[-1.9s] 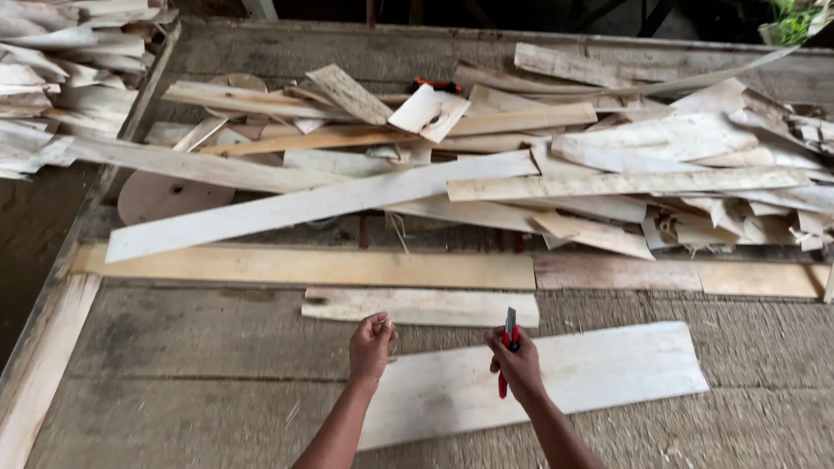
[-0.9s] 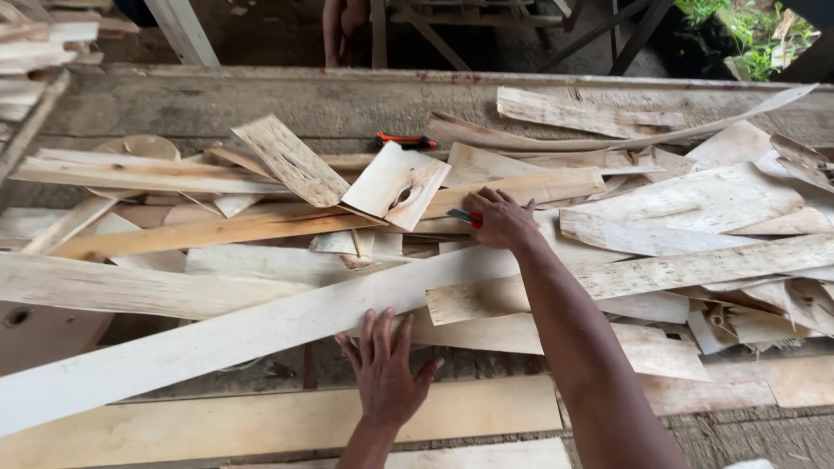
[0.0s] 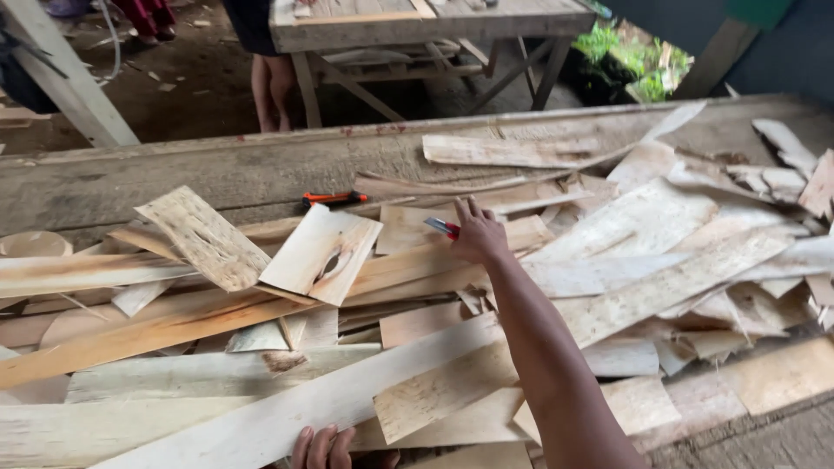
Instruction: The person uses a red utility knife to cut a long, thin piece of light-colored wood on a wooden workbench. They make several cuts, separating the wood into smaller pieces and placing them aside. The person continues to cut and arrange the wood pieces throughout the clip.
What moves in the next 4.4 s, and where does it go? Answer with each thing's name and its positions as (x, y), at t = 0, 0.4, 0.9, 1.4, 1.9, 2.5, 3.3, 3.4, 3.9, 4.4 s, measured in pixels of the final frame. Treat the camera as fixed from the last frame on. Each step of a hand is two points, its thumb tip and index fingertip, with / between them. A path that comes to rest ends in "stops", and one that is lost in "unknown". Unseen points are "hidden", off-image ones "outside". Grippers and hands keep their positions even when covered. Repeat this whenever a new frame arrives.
red utility knife: (448, 229) (460, 210) outside outside outside outside outside outside outside outside
short cream veneer piece with brown stain: (420, 227) (401, 216) outside outside outside outside outside outside outside outside
left hand: (393, 449)/(350, 433) (394, 448)/(351, 431) outside outside outside outside outside outside outside outside
right hand: (457, 240)/(457, 197) (470, 210)/(465, 204) outside outside outside outside outside outside outside outside

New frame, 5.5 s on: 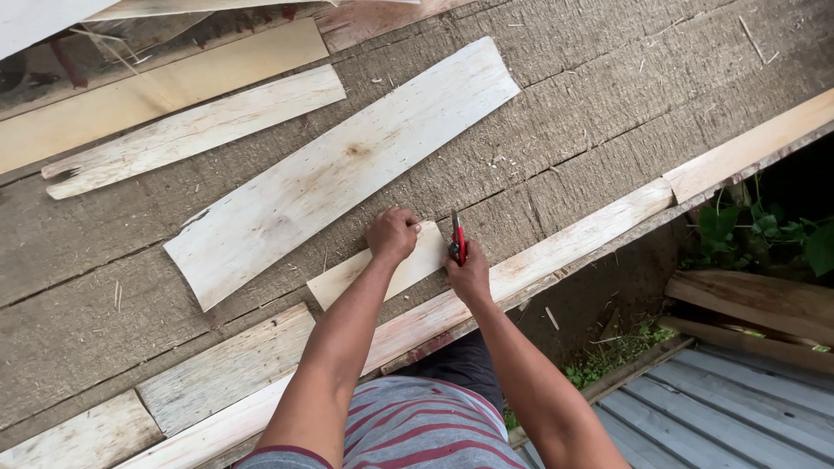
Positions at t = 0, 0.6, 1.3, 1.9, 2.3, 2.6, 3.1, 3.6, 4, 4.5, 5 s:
red utility knife: (457, 242) (452, 241) (457, 236) (425, 246) (422, 242) (422, 241) (430, 256) (441, 284) (447, 292) (414, 260) (406, 252)
short cream veneer piece with brown stain: (367, 268) (368, 272) (367, 272) (363, 275) (363, 274) (363, 276) (364, 273) (366, 274) (361, 272) (344, 275) (341, 277)
left hand: (418, 228)/(417, 227) (418, 231)/(405, 224) (418, 278)/(409, 238) (410, 284)/(409, 237) (410, 276)/(410, 237) (409, 271)/(410, 236) (404, 272)/(408, 236) (401, 272)/(407, 236) (399, 291)/(408, 237) (387, 276)/(392, 242) (393, 286)/(393, 244)
right hand: (445, 259)/(455, 249) (438, 261)/(452, 248) (445, 256)/(454, 247) (421, 261)/(432, 260) (419, 261)/(431, 260) (418, 258)/(430, 258) (430, 277)/(439, 276) (440, 303)/(451, 301) (444, 308)/(458, 306) (410, 276)/(422, 276) (399, 270)/(411, 271)

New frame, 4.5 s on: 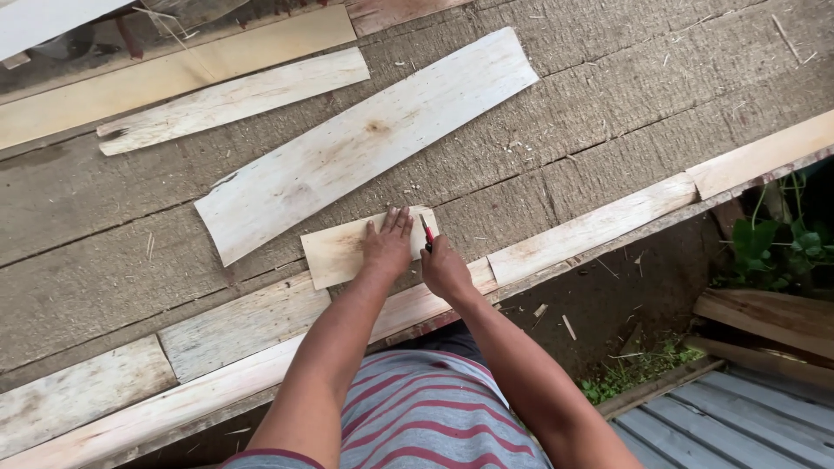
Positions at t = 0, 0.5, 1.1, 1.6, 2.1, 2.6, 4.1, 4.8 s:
red utility knife: (427, 236) (420, 226) (418, 220) (423, 239) (430, 266) (438, 266) (414, 224) (424, 251)
left hand: (401, 252)/(409, 221) (406, 264)/(410, 223) (404, 265)/(409, 221) (410, 257)/(408, 221) (411, 255)/(408, 219) (410, 267)/(405, 221) stops
right hand: (422, 250)/(434, 253) (412, 243)/(424, 246) (409, 241)/(421, 244) (415, 257)/(427, 260) (426, 286)/(438, 286) (429, 283)/(445, 283) (406, 243)/(419, 246) (420, 268)/(431, 270)

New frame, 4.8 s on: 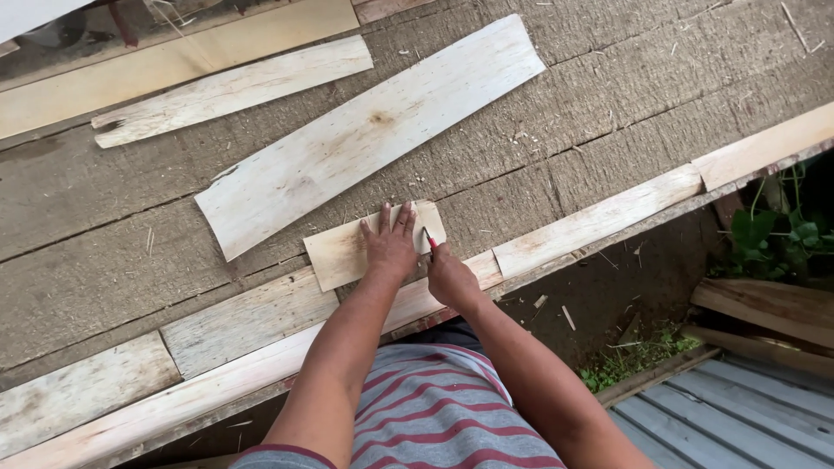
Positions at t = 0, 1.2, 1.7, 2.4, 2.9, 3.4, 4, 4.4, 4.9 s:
red utility knife: (431, 244) (441, 241) (424, 220) (431, 240) (438, 263) (441, 255) (424, 220) (432, 241) (453, 242)
right hand: (428, 261)/(439, 262) (432, 256)/(447, 258) (416, 238)/(430, 240) (427, 258)/(438, 259) (434, 282)/(446, 280) (433, 272)/(448, 273) (419, 239)/(429, 243) (429, 260)/(439, 262) (443, 261)/(454, 256)

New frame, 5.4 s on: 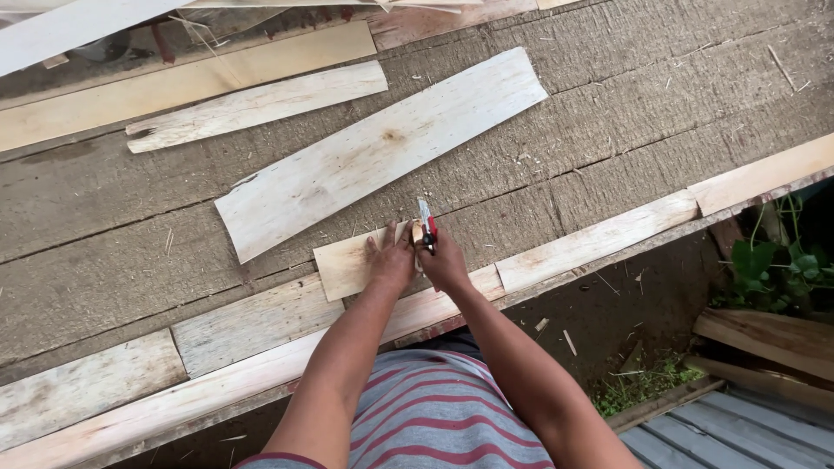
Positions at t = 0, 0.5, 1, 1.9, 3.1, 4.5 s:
red utility knife: (429, 231) (465, 237) (461, 246) (468, 250) (470, 256) (464, 251)
short cream veneer piece with brown stain: (365, 262) (368, 262) (386, 256) (400, 271) stops
small veneer offcut: (417, 234) (447, 242) (455, 201) stops
left hand: (417, 277)/(415, 240) (416, 278)/(421, 227) (377, 239)/(369, 216) (343, 265)/(350, 266) (337, 255)/(337, 275) (346, 279)/(337, 271)
right hand: (416, 248)/(428, 246) (449, 243)/(459, 240) (441, 252)/(454, 249) (452, 259)/(464, 256) (454, 265)/(465, 260) (448, 271)/(463, 260)

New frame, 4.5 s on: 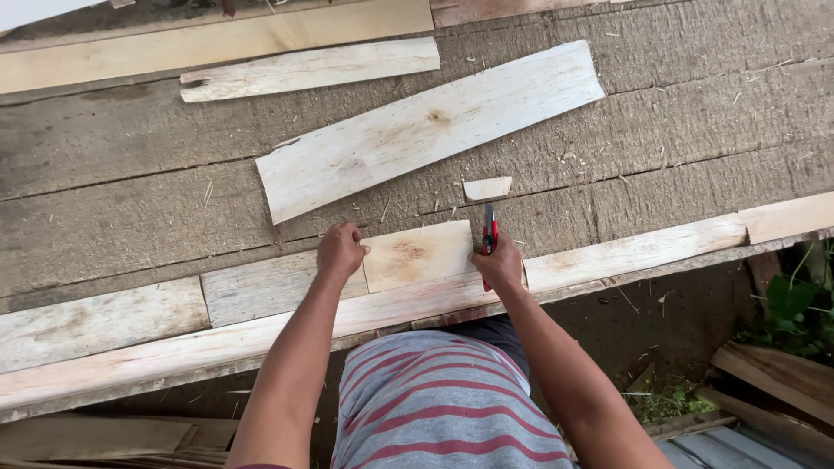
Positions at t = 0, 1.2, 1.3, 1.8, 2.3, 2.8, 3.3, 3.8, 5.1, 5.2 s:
red utility knife: (489, 240) (498, 187) (497, 188) (533, 132) outside outside outside (556, 8) outside outside
small veneer offcut: (487, 189) (477, 192) (475, 192) (504, 133) outside outside stops
left hand: (366, 252)/(359, 243) (429, 217)/(420, 208) (430, 217)/(423, 208) (461, 156)/(454, 152) (472, 52)/(465, 50) (482, 49)/(476, 49) (480, 56)/(474, 58) (494, 55)/(486, 55) outside outside
right hand: (470, 258)/(486, 249) (486, 203)/(498, 178) (486, 205)/(497, 181) (515, 132)/(518, 143) outside outside outside (536, 0)/(544, 1) outside outside

